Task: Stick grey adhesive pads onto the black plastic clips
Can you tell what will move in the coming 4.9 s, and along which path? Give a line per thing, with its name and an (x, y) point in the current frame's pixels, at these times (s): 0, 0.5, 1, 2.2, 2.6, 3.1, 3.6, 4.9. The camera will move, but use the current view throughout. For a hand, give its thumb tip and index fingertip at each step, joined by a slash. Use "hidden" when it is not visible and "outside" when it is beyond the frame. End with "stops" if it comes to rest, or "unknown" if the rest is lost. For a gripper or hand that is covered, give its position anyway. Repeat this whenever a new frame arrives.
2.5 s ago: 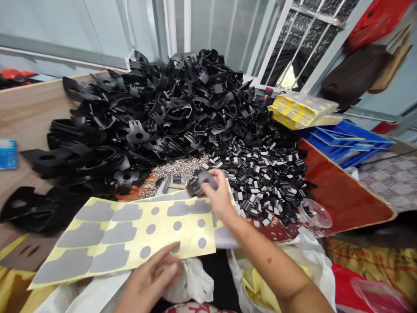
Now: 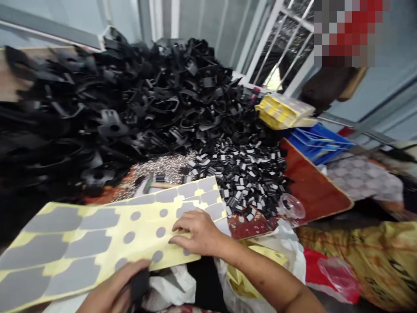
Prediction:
yellow backing sheet of grey pads: (108, 245) (114, 246) (114, 246) (114, 246) (114, 246) (114, 246) (114, 246) (194, 201)
black plastic clip: hidden hidden (192, 190) (179, 249) (150, 238) (148, 240) (150, 241) (125, 298)
grey adhesive pad with hole: hidden hidden (189, 213) (176, 200) (160, 245) (153, 249) (156, 250) hidden
right hand: (173, 236)/(174, 230) (248, 144)/(243, 142) (201, 202)/(197, 201) (193, 217)/(193, 197) (174, 233)/(174, 223) (168, 236)/(169, 226) (171, 238)/(167, 234) (229, 209)/(215, 206)

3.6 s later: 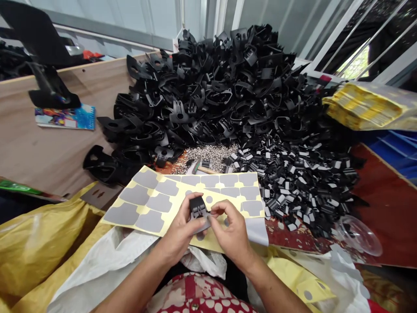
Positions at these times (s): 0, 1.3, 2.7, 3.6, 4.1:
yellow backing sheet of grey pads: (173, 209) (234, 192) (233, 202) stops
black plastic clip: (199, 213) (173, 250) hidden hidden hidden
black plastic clip: hidden hidden (144, 165) (225, 203) (217, 205)
grey adhesive pad with hole: hidden hidden (225, 217) (235, 216) (219, 213)
left hand: (204, 216)/(200, 196) (162, 259)/(166, 232) (153, 169)/(151, 152) (226, 191)/(227, 188) (213, 192)/(219, 191)
right hand: (214, 217)/(212, 213) (269, 210)/(254, 203) (244, 218)/(235, 213) (244, 211)/(248, 209) (230, 207)/(233, 208)

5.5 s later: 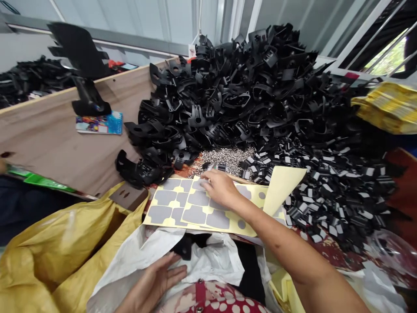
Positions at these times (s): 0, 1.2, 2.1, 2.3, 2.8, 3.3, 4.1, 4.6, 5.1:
yellow backing sheet of grey pads: (238, 207) (230, 201) (245, 208) (240, 210) (250, 211) (257, 210) (249, 206) stops
black plastic clip: hidden (210, 203) (207, 196) (206, 198) (216, 193) (219, 189) (226, 206) (225, 207) (214, 212)
grey adhesive pad with hole: hidden hidden hidden hidden (245, 221) (239, 217) (229, 215) (227, 216) (222, 223)
left hand: (177, 255)/(177, 254) (219, 194)/(211, 186) (216, 198)/(209, 184) (215, 200)/(213, 181) (224, 196)/(220, 179) (226, 190)/(219, 177) (221, 194)/(226, 191) (228, 208)/(224, 193) (227, 212)/(215, 200)
right hand: (204, 181)/(201, 179) (258, 200)/(259, 192) (277, 225)/(274, 219) (293, 217)/(290, 203) (262, 220)/(250, 213) (257, 230)/(252, 226) (241, 209)/(243, 209) (241, 212)/(241, 212) (229, 219)/(236, 206)

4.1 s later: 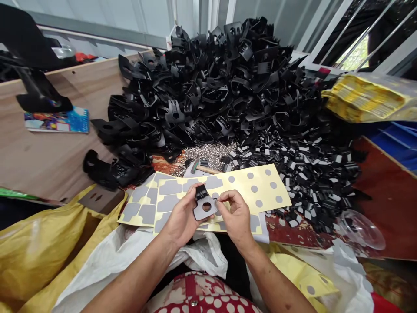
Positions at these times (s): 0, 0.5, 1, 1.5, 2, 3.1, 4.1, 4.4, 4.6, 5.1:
black plastic clip: (203, 200) (202, 201) (192, 207) (169, 251) hidden hidden hidden hidden hidden hidden
black plastic clip: hidden hidden hidden hidden (159, 150) (197, 191) (193, 202) (194, 203) (193, 203) (185, 213)
grey adhesive pad with hole: (206, 209) (204, 209) (199, 217) hidden hidden hidden hidden hidden hidden hidden
grey adhesive pad with hole: hidden hidden hidden hidden hidden (204, 225) (194, 211) (195, 211) (194, 211) hidden
left hand: (197, 188)/(203, 185) (203, 201)/(201, 187) (204, 205)/(194, 195) (159, 257)/(175, 235) (152, 278)/(165, 259) (204, 192)/(200, 178) (187, 191)/(195, 187) (188, 191)/(197, 187) (190, 194)/(197, 187) (191, 215)/(186, 200)
right hand: (219, 202)/(221, 201) (219, 205)/(218, 205) (206, 213)/(212, 199) (176, 191)/(171, 196) (164, 153)/(162, 152) (217, 224)/(216, 221) (206, 204)/(209, 203) (207, 205)/(210, 203) (208, 205)/(209, 204) (203, 214)/(206, 202)

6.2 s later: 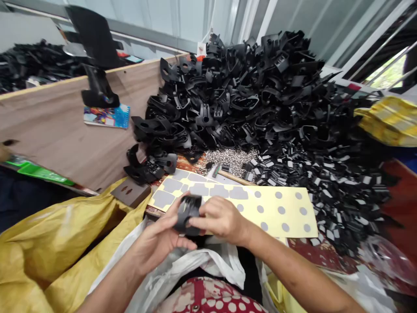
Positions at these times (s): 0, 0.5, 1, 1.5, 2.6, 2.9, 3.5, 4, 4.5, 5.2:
yellow backing sheet of grey pads: (251, 209) (251, 209) (251, 209) (251, 209) (254, 210) (249, 201) (241, 230) (239, 228) (250, 214) (252, 212)
black plastic clip: (189, 215) (210, 192) (207, 205) (209, 208) hidden hidden hidden hidden hidden hidden
black plastic clip: hidden hidden hidden hidden (166, 163) (169, 159) (225, 145) (244, 143) (251, 188) (209, 192)
grey adhesive pad with hole: hidden (197, 223) (213, 217) (209, 216) hidden hidden hidden hidden hidden hidden
left hand: (182, 215)/(189, 195) (217, 196)/(213, 181) (204, 193)/(209, 191) (203, 196)/(209, 193) (180, 250)/(201, 235) (183, 241)/(188, 233) (210, 220)/(210, 211) (205, 218)/(203, 217) (218, 185)/(217, 183) (211, 192)/(205, 180)
right hand: (200, 222)/(189, 223) (212, 244)/(204, 242) (227, 211)/(229, 208) (222, 212)/(225, 210) (190, 169)/(187, 168) (174, 162)/(173, 154) (230, 154)/(234, 150) (249, 155)/(252, 150) (263, 202)/(252, 201) (231, 220)/(225, 218)

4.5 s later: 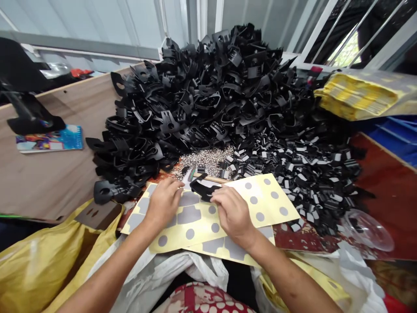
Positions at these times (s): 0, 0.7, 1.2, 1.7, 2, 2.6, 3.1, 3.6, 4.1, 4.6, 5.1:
yellow backing sheet of grey pads: (222, 213) (224, 210) (218, 204) (224, 204) (224, 204) (224, 204) (222, 206) (226, 204) (239, 215) (232, 214) (222, 211)
yellow backing sheet full of grey pads: (212, 245) (212, 245) (212, 245) (212, 245) (212, 245) (212, 245) (212, 245) (212, 245) (277, 249) (268, 253) (268, 253)
black plastic clip: (204, 189) (178, 199) (178, 197) (185, 214) (184, 215) (184, 217) (171, 273) hidden hidden hidden hidden
black plastic clip: (108, 191) (108, 191) (108, 191) (108, 191) (108, 191) (108, 191) (108, 191) (107, 191) (168, 190) (177, 230) (178, 208)
grey adhesive pad with hole: hidden (186, 215) (190, 248) (189, 222) (189, 223) (189, 230) hidden hidden hidden hidden hidden
left hand: (186, 190)/(187, 188) (182, 198)/(177, 186) (183, 197)/(176, 184) (179, 201)/(188, 194) (178, 203)/(187, 196) (193, 215)/(185, 203) (168, 281)/(179, 259) (156, 269)/(160, 256) (138, 243)/(147, 221) (188, 226)/(186, 215) (188, 205)/(180, 190)
right hand: (223, 200)/(210, 202) (204, 223)/(197, 222) (202, 254)/(196, 236) (202, 212)/(205, 209) (203, 212)/(204, 212) (201, 223)/(194, 218) (212, 218)/(208, 218) (124, 198)/(129, 186) (177, 172)/(163, 169) (173, 213)/(158, 216) (209, 222)/(208, 208)

